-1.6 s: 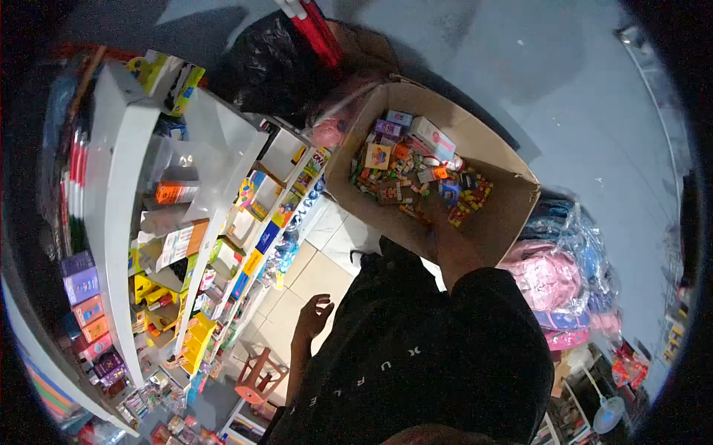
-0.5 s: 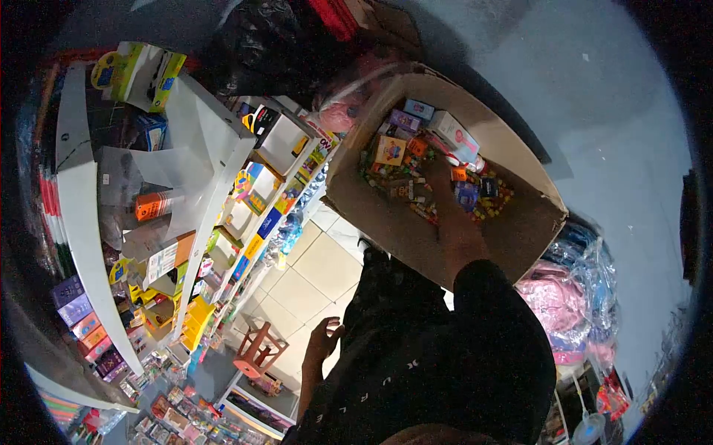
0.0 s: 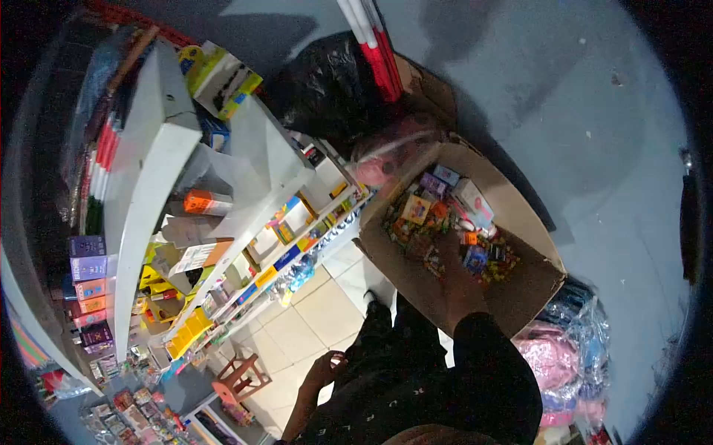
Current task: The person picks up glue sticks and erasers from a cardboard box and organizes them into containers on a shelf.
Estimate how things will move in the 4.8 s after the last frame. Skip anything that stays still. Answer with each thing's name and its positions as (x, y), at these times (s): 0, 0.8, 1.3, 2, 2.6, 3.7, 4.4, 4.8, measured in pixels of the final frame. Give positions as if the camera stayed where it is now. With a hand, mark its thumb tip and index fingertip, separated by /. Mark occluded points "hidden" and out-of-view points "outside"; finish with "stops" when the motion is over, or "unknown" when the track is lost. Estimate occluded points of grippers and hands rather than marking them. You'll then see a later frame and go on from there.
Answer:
green glue stick: hidden (431, 302) (288, 342) (250, 353) (224, 342) (152, 336) (153, 327) (154, 325)
yellow-orange eraser: hidden hidden hidden (256, 359) (259, 367) (222, 368) (212, 367) (220, 367)
left hand: (346, 363)/(341, 356) (336, 319)/(351, 310) (283, 326)/(297, 327) (241, 347)/(247, 351) (242, 349)/(250, 357) (206, 358)/(216, 353) (199, 358)/(207, 355) (206, 358)/(216, 354)
right hand: (434, 230)/(441, 232) (406, 313)/(413, 304) (277, 357)/(285, 340) (239, 361)/(237, 347) (222, 354)/(216, 337) (148, 343)/(145, 337) (150, 335)/(149, 331) (151, 333)/(152, 331)

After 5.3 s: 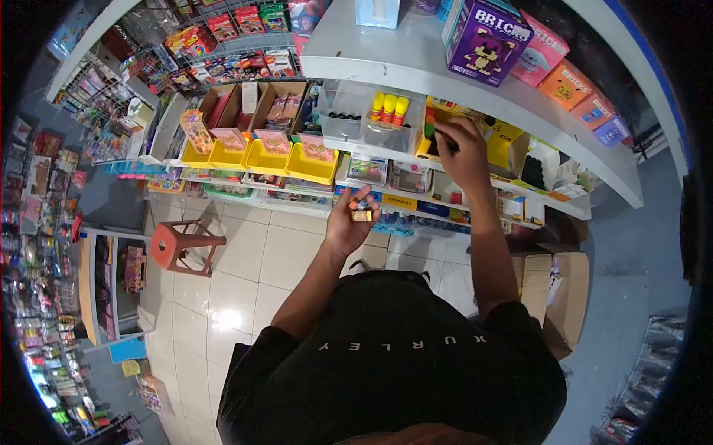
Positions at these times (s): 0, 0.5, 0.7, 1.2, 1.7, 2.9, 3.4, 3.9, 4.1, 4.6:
yellow-orange eraser: (361, 216) (375, 220) (399, 217) (452, 212) (459, 218) (474, 238) (447, 199) hidden hidden hidden
small blue eraser: (363, 205) (376, 208) (379, 214) (391, 236) (428, 232) (456, 240) (427, 255) (407, 274) (403, 277) (397, 276)
small orange-tipped eraser: (353, 205) (367, 207) (371, 212) hidden hidden hidden hidden hidden hidden hidden
left hand: (345, 188)/(367, 189) (360, 190)/(378, 189) (368, 194)/(384, 196) (385, 216)/(394, 219) (422, 214)/(429, 216) (452, 222)/(457, 224) (417, 241)/(425, 242) (392, 264)/(399, 263) (389, 266)/(396, 265) (381, 265)/(388, 263)
right hand: (440, 136)/(439, 126) (385, 229)/(388, 217) (391, 237)/(393, 226) (460, 205)/(461, 204) (470, 214)/(471, 218) (478, 240)/(477, 235) (451, 202)/(450, 200) (438, 179)/(439, 173) (436, 174)/(438, 167) (436, 173)/(439, 168)

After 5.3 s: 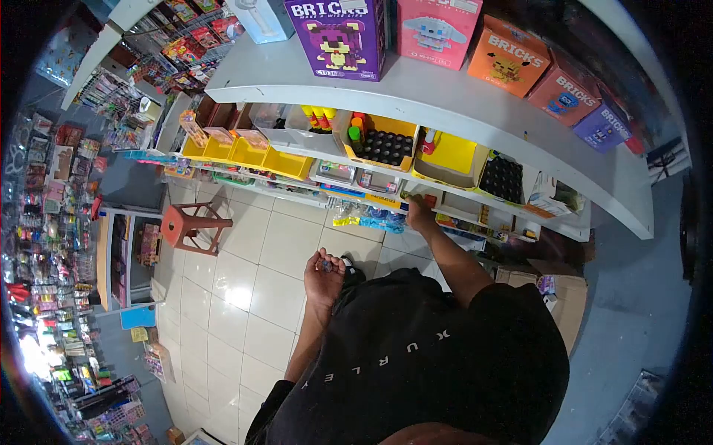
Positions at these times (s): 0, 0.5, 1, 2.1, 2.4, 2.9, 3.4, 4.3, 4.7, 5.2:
small blue eraser: (328, 266) (346, 233) (388, 239) hidden hidden hidden hidden hidden hidden hidden
small orange-tipped eraser: hidden (337, 231) hidden (264, 235) (256, 240) (253, 238) (254, 237) (261, 237) (264, 238) (268, 218)
left hand: (318, 253)/(323, 253) (331, 216)/(350, 218) (383, 222)/(402, 225) (264, 225)/(276, 220) (254, 230)/(265, 226) (252, 229)/(262, 225) (253, 228)/(263, 224) (260, 229)/(269, 225) (262, 228)/(273, 224) (266, 208)/(280, 202)
right hand: (411, 210)/(408, 199) (404, 218)/(406, 204) (391, 245)/(395, 231) (374, 175)/(384, 169) (368, 168)/(385, 162) (372, 164)/(388, 159) (371, 171)/(384, 163) (371, 167)/(385, 163) (367, 160)/(381, 157) (366, 167)/(376, 165)

